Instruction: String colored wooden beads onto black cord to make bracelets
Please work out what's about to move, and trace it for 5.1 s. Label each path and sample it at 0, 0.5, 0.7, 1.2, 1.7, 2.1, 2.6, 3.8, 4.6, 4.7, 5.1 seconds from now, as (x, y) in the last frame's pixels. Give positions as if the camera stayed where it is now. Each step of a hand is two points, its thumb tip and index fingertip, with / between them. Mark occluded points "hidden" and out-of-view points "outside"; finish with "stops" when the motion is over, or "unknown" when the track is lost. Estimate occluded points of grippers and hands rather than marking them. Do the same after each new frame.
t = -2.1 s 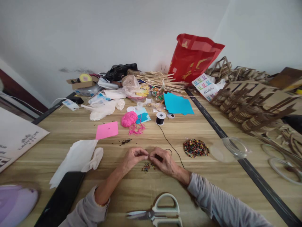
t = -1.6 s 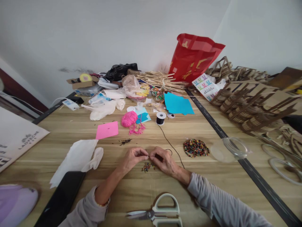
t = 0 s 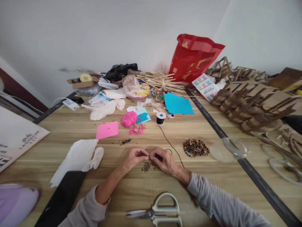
left hand: (150, 159)/(148, 157) (150, 159)/(148, 157) (151, 159)/(148, 157) (150, 159)/(147, 158) (148, 155)/(146, 156) (148, 154)/(146, 155) (149, 155)/(147, 156) (149, 157)/(148, 159) (154, 173)/(157, 174) (153, 173)/(156, 175) (154, 170)/(156, 174)
right hand: (150, 157)/(151, 160) (149, 158)/(151, 159) (149, 159)/(152, 160) (148, 160)/(151, 159) (157, 156)/(154, 153) (152, 158)/(150, 153) (151, 156)/(151, 159) (152, 156)/(152, 159) (155, 150)/(155, 152) (155, 150)/(155, 152) (155, 147)/(156, 150)

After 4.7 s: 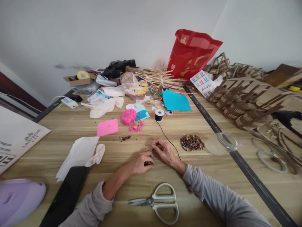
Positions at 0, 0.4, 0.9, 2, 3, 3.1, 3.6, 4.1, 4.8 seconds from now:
small wooden bead: hidden hidden hidden hidden hidden hidden (145, 166) (147, 146) (146, 147)
left hand: (153, 166)/(155, 168) (153, 164)/(155, 167) (146, 155)/(147, 157) (142, 163)/(144, 164) (144, 166)/(145, 167) (144, 166)/(145, 167) (143, 165)/(145, 168) (148, 148)/(147, 146) (147, 150)/(146, 147)

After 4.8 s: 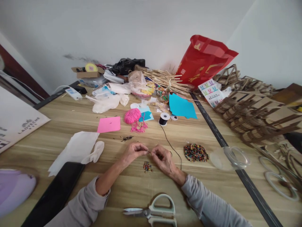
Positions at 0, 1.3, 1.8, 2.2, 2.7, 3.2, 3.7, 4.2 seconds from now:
black cord strung with beads: (170, 151) (169, 151) (170, 152) (170, 153) (170, 152) (169, 152) (170, 152) (166, 163)
right hand: (152, 153)/(152, 156) (151, 154)/(151, 156) (149, 156)/(150, 156) (149, 157)/(149, 157) (153, 156)/(152, 152) (150, 157)/(150, 156) (150, 155)/(150, 157) (156, 147)/(157, 149)

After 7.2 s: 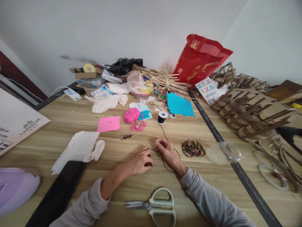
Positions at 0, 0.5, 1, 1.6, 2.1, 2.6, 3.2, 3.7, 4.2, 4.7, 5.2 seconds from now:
black cord strung with beads: (164, 159) (164, 159) (170, 146) (170, 146) (170, 145) (170, 147) (170, 149) (169, 149) (156, 152) (162, 154) (161, 154)
left hand: (152, 167)/(152, 170) (148, 150)/(148, 150) (149, 150)/(147, 148) (148, 151)/(148, 149) (149, 152)/(148, 150) (148, 152)/(149, 151) (149, 153)/(147, 151) (149, 151)/(147, 152) (145, 144)/(143, 146) (146, 144)/(143, 146) (142, 141)/(139, 142)
right hand: (156, 143)/(157, 145) (155, 143)/(156, 147) (153, 149)/(153, 151) (152, 150)/(152, 152) (152, 150)/(152, 152) (151, 151)/(150, 153) (150, 153)/(151, 154) (151, 152)/(150, 152) (156, 155)/(155, 149) (170, 155)/(167, 155) (165, 160)/(165, 159)

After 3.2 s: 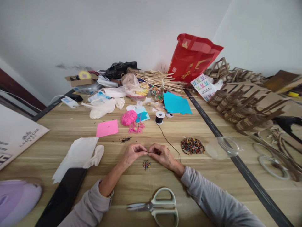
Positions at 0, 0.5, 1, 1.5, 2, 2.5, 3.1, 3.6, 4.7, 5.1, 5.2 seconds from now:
black cord strung with beads: (168, 148) (168, 149) (155, 153) (161, 154) (160, 154) (159, 150) (158, 147) (161, 149) (172, 145) stops
left hand: (148, 154)/(146, 153) (148, 152)/(146, 153) (143, 146)/(142, 148) (144, 145)/(141, 147) (140, 142)/(138, 144) (136, 141)/(135, 142) (131, 137)/(130, 137) (135, 140)/(134, 141) (150, 158)/(149, 160) stops
right hand: (149, 154)/(150, 155) (149, 153)/(149, 153) (156, 155)/(154, 150) (169, 154)/(167, 154) (164, 159)/(165, 159) (171, 153)/(169, 155) (182, 142)/(181, 145) (181, 148)/(181, 150) (150, 158)/(151, 157) (150, 159)/(151, 160) (150, 159)/(151, 160)

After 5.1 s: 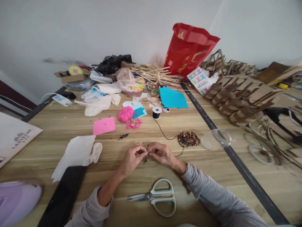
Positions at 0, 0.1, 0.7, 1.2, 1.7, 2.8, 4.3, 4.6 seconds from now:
left hand: (148, 153)/(148, 155) (147, 153)/(147, 155) (147, 153)/(147, 155) (146, 152)/(147, 155) (146, 152)/(146, 155) (141, 156)/(144, 156) (142, 153)/(144, 154) (146, 152)/(147, 151)
right hand: (148, 154)/(149, 154) (148, 154)/(149, 155) (149, 153)/(149, 155) (148, 153)/(148, 155) (148, 153)/(148, 155) (151, 148)/(151, 148) (148, 155)/(151, 157) (149, 152)/(151, 155)

